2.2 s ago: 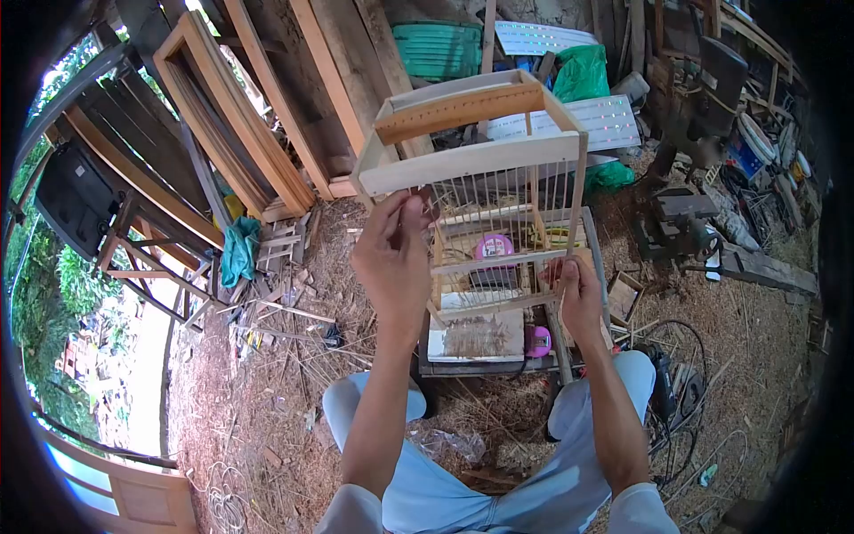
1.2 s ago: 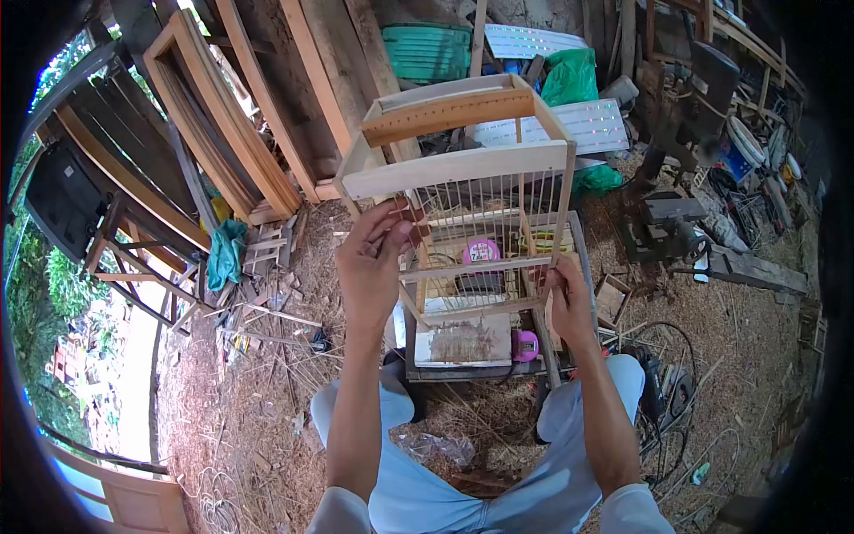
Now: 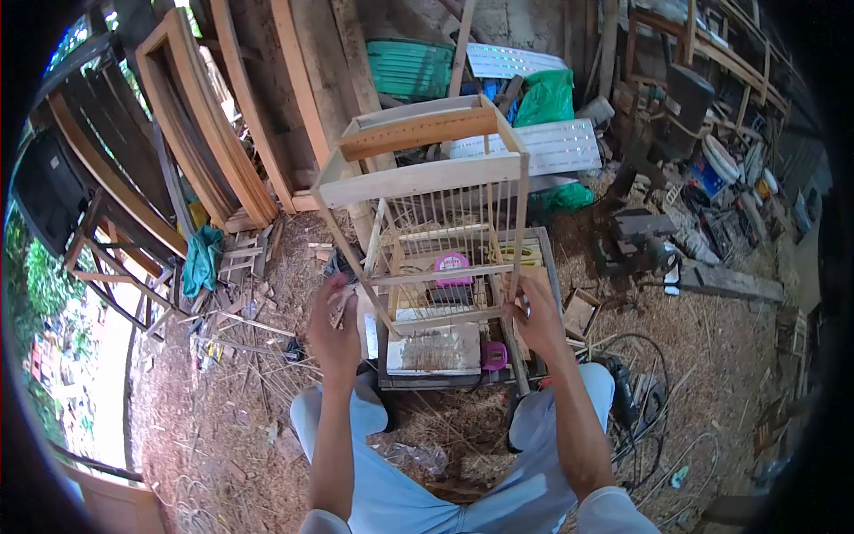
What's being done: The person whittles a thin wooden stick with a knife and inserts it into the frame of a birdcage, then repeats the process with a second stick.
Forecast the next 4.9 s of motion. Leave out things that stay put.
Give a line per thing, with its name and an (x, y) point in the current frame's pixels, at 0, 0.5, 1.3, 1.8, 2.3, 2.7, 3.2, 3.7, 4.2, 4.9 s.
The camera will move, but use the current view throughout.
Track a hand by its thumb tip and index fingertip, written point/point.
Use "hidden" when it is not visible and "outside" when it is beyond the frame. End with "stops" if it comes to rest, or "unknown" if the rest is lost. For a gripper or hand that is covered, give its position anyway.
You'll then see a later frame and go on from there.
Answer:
wooden birdcage frame: (432, 220) (453, 215) (467, 221) (474, 226) stops
thin wooden stick: hidden hidden hidden hidden (425, 398) (425, 398) (419, 391) (393, 403) (384, 418) (426, 363)
left hand: (355, 294)/(341, 270) (387, 313)/(387, 303) (399, 328)/(391, 307) (383, 362)/(376, 335) (380, 413)/(379, 404) (398, 404)/(399, 405) (416, 401)/(416, 402) (379, 394)/(381, 391) (372, 404)/(362, 392) (373, 342)/(367, 333)
right hand: (511, 302)/(514, 281) (520, 303)/(514, 293) (515, 323)/(529, 290) (524, 342)/(536, 320) (410, 426)/(409, 422) (415, 409)/(415, 405) (415, 402)/(417, 402) (398, 407)/(395, 401) (400, 417)/(395, 412) (491, 385)/(490, 375)

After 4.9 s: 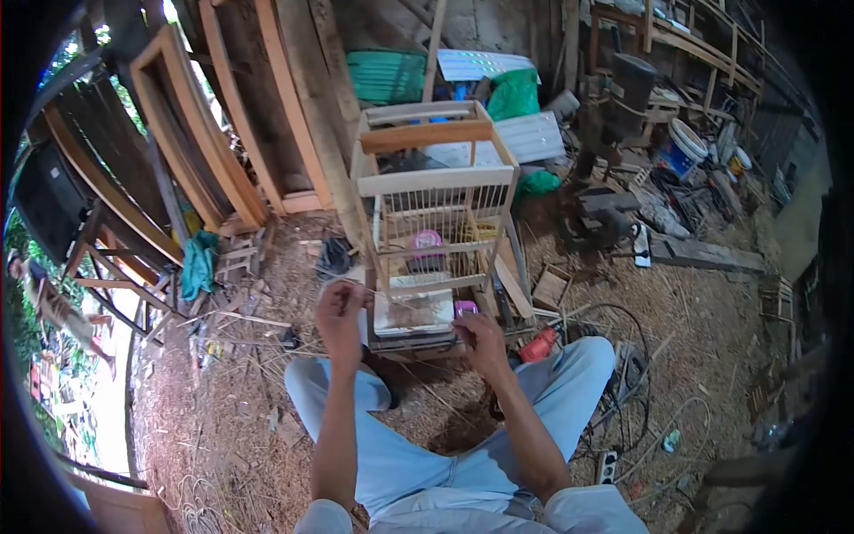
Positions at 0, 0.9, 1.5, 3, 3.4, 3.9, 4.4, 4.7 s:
thin wooden stick: (403, 307) (377, 353) (360, 337) (394, 365) (409, 389) (434, 380) (419, 391) (410, 382)
knife with dark handle: hidden (499, 297) (504, 302) (419, 352) (553, 318) (474, 370) (584, 311) (479, 365)
left hand: (359, 288)/(354, 282) (369, 359)/(370, 352) (350, 336)/(350, 332) (389, 371)/(392, 362) (400, 395)/(407, 396) (428, 385)/(433, 380) (392, 402)/(399, 402) (400, 389)/(408, 383)
right hand: (461, 330)/(460, 321) (498, 300)/(501, 285) (484, 305)/(480, 302) (415, 348)/(398, 345) (549, 303)/(538, 304) (467, 355)/(446, 359) (578, 292)/(566, 297) (470, 343)/(454, 328)

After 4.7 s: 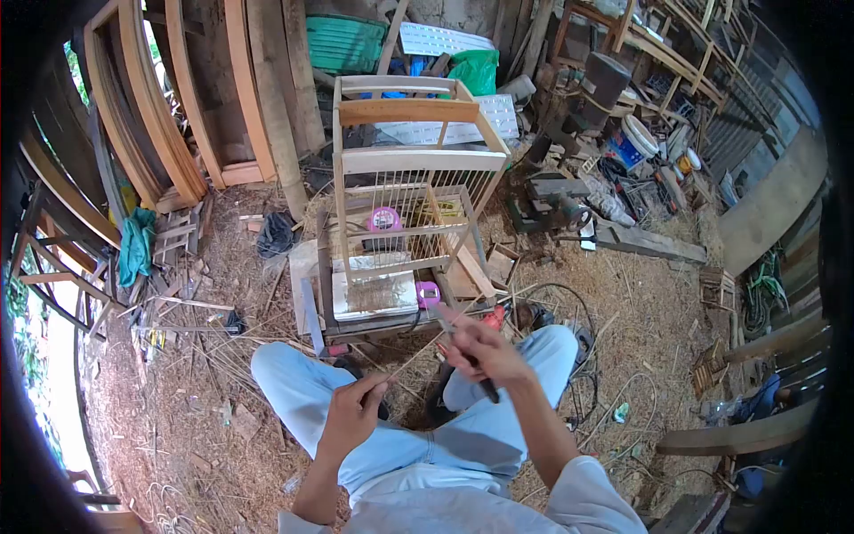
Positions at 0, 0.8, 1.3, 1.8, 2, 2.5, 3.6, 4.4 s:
thin wooden stick: (394, 374) (376, 370) (390, 377) (379, 367) (397, 371) (387, 385) (399, 354) (399, 354)
knife with dark handle: (466, 352) (465, 338) (467, 320) (471, 345) (425, 367) (520, 312) (427, 361) (421, 360)
left hand: (383, 382)/(391, 375) (366, 379)/(371, 377) (378, 388)/(382, 384) (372, 375)/(375, 375) (393, 375)/(395, 377) (376, 394)/(380, 397) (392, 362)/(396, 350) (391, 360)/(395, 354)
right hand: (457, 331)/(436, 316) (459, 327)/(443, 301) (458, 308)/(446, 323) (462, 329)/(451, 319) (415, 354)/(396, 357) (511, 285)/(499, 288) (422, 346)/(404, 339) (418, 345)/(401, 338)

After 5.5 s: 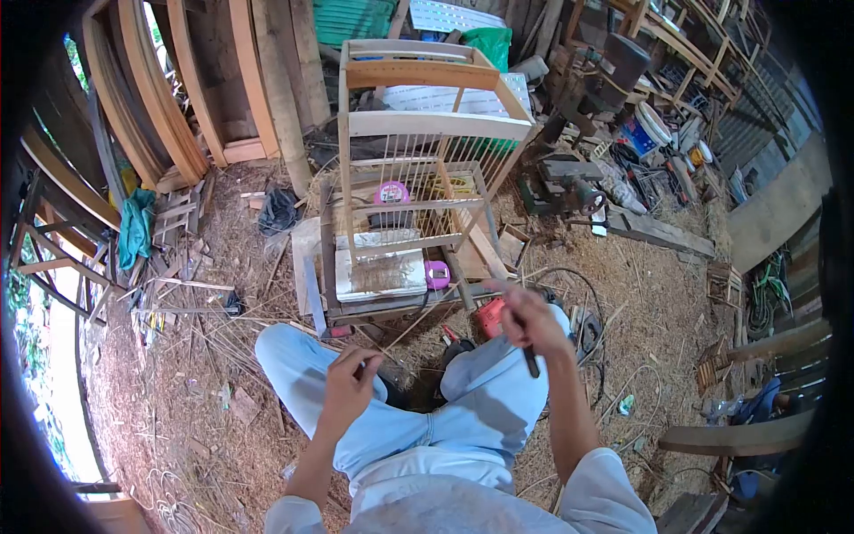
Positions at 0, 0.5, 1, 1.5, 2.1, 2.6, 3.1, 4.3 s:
thin wooden stick: (384, 350) (405, 355) (399, 347) (375, 352) (398, 356) (415, 343) (370, 347) (377, 348)
knife with dark handle: (518, 330) (466, 341) (496, 333) (548, 297) (479, 333) (456, 350) (537, 312) (541, 304)
left hand: (377, 355)/(377, 352) (400, 361)/(401, 356) (388, 353)/(390, 347) (355, 361)/(360, 358) (378, 363)/(384, 358) (394, 348)/(399, 343) (358, 356)/(362, 355) (365, 355)/(364, 351)
right hand: (514, 287)/(489, 282) (457, 319)/(437, 331) (490, 317)/(471, 309) (552, 265)/(537, 273) (474, 303)/(457, 306) (452, 333)/(428, 312) (536, 283)/(510, 273) (536, 277)/(520, 285)

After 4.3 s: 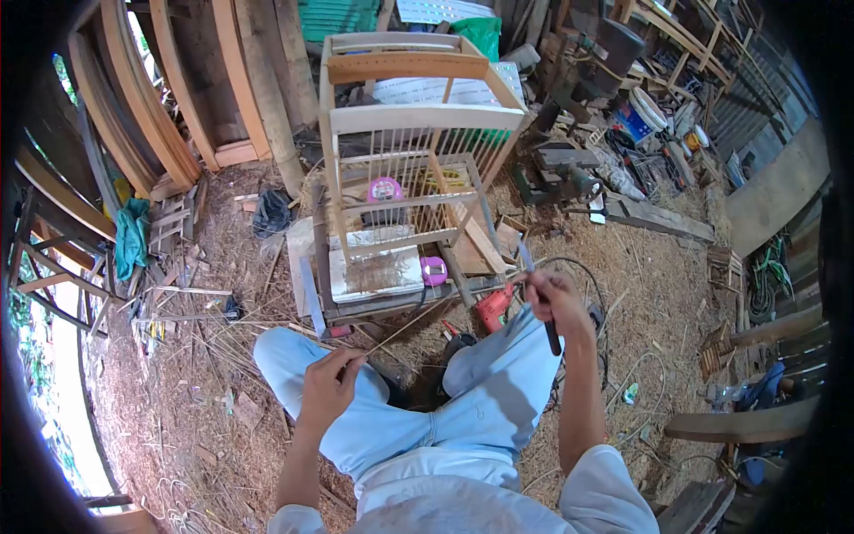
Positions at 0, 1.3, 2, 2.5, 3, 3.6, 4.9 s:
thin wooden stick: (374, 350) (397, 349) (426, 351) (376, 359) (363, 311) (304, 331) (429, 325)
knife with dark handle: (540, 298) (491, 313) (499, 332) (522, 293) (415, 319) (366, 337) (506, 275)
left hand: (362, 358)/(361, 354) (379, 356)/(382, 351) (409, 361)/(414, 354) (343, 374)/(346, 370) (240, 365)/(221, 365) (307, 336)/(304, 325) (348, 396)/(352, 392)
right hand: (535, 270)/(519, 279) (484, 290)/(466, 300) (491, 313)/(467, 317) (511, 263)/(497, 265) (386, 309)/(384, 313) (349, 322)/(342, 323) (492, 252)/(477, 261)

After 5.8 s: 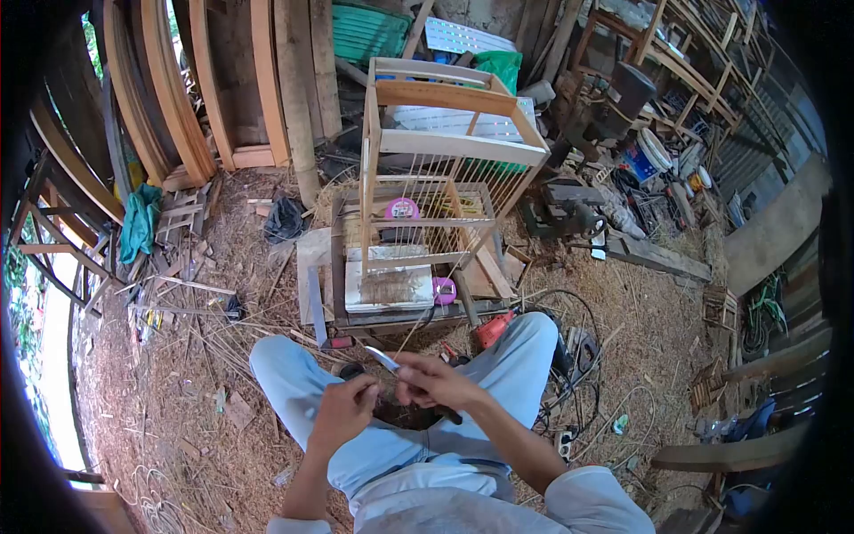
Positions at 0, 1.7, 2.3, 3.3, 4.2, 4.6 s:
thin wooden stick: (434, 344) (506, 281) (482, 316) (470, 317) (431, 321) (438, 328)
knife with dark handle: (414, 382) (490, 332) (530, 305) (550, 299) (487, 307) (450, 344)
left hand: (376, 386)/(377, 386) (421, 352)/(421, 352) (386, 367)/(388, 372) (379, 359)/(381, 365) (408, 350)/(407, 339) (419, 343)/(419, 336)
right hand: (400, 370)/(383, 362) (485, 310)/(470, 305) (529, 282)/(516, 292) (541, 275)/(523, 284) (485, 283)/(461, 291) (442, 331)/(420, 332)

